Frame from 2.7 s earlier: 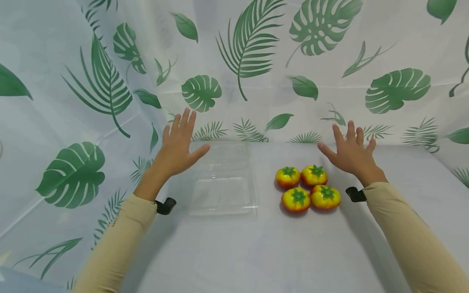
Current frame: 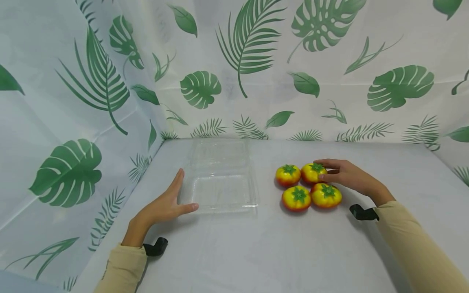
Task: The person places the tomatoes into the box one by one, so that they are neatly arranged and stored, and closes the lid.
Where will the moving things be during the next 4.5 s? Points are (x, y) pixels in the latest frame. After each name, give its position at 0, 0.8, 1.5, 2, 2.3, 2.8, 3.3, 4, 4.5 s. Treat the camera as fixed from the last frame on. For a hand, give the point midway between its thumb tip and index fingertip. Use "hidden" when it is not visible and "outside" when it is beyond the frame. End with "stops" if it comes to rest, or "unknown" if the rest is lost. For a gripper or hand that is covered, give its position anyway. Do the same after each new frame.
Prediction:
yellow-red tomato with green top: (314, 173) (315, 159) (279, 155) (261, 152) (248, 153) (227, 160) (209, 170) (201, 181) (201, 180)
right hand: (323, 170) (325, 156) (290, 152) (270, 149) (257, 149) (236, 157) (218, 167) (213, 178) (211, 177)

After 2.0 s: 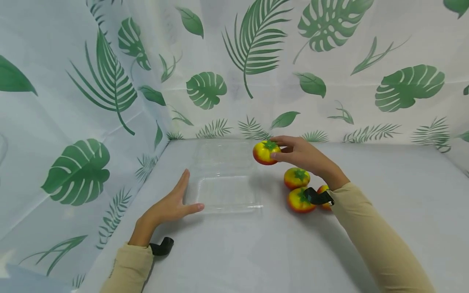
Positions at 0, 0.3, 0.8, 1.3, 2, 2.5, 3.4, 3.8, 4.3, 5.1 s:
yellow-red tomato with green top: (267, 152) (253, 153) (232, 160) (214, 170) (206, 181) stops
right hand: (276, 149) (263, 150) (242, 158) (223, 167) (219, 178) (216, 178) (228, 164) (247, 161) (276, 162) (325, 168)

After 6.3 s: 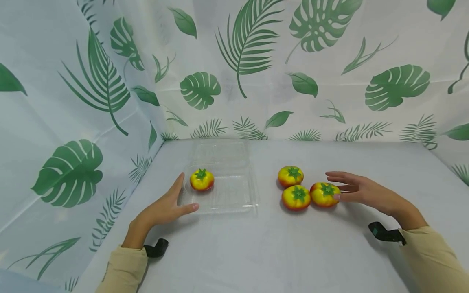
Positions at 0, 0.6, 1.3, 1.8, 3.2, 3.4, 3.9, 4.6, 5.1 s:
yellow-red tomato with green top: (325, 195) (324, 194) (331, 189) (334, 186) (317, 175) (309, 176) (286, 178) (262, 181) (243, 184)
right hand: (337, 184) (333, 188) (340, 184) (343, 181) (326, 171) (318, 172) (296, 175) (272, 177) (252, 179)

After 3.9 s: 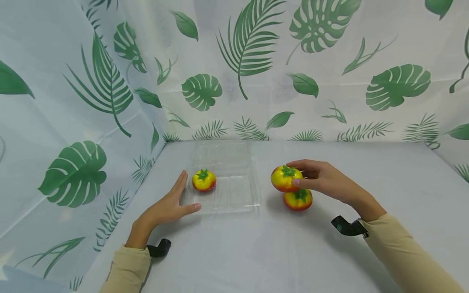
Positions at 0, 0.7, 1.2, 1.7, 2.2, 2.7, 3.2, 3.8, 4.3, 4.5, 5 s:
yellow-red tomato with green top: (287, 178) (263, 180) (244, 183) (226, 191) (220, 195) (212, 197) (205, 196) stops
right hand: (296, 175) (273, 177) (253, 179) (234, 186) (229, 191) (223, 194) (219, 196) (220, 195) (228, 189) (232, 185) (242, 175)

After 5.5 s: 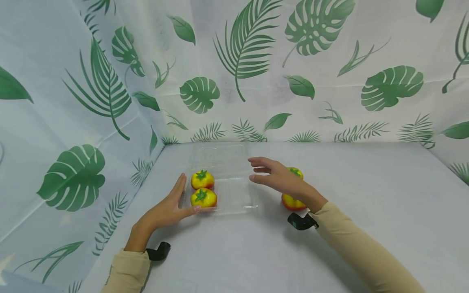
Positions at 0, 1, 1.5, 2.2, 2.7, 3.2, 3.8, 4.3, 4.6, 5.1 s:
yellow-red tomato with green top: (292, 176) (292, 176) (292, 176) (289, 177) (289, 177) (288, 177) (286, 178) (288, 174) (289, 171) (283, 169)
right hand: (257, 169) (291, 162) (298, 165) (295, 171) (295, 170) (294, 171) (292, 173) (295, 169) (295, 166) (290, 164)

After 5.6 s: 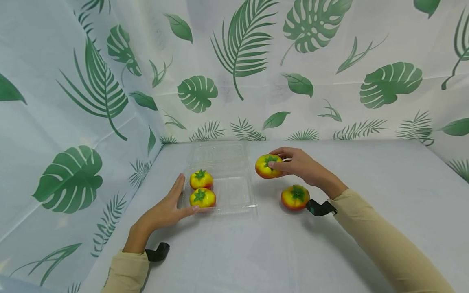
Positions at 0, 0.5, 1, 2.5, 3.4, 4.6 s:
yellow-red tomato with green top: (269, 166) (254, 165) (239, 165) (225, 178) stops
right hand: (276, 161) (261, 160) (247, 160) (232, 175) (237, 173) (237, 164)

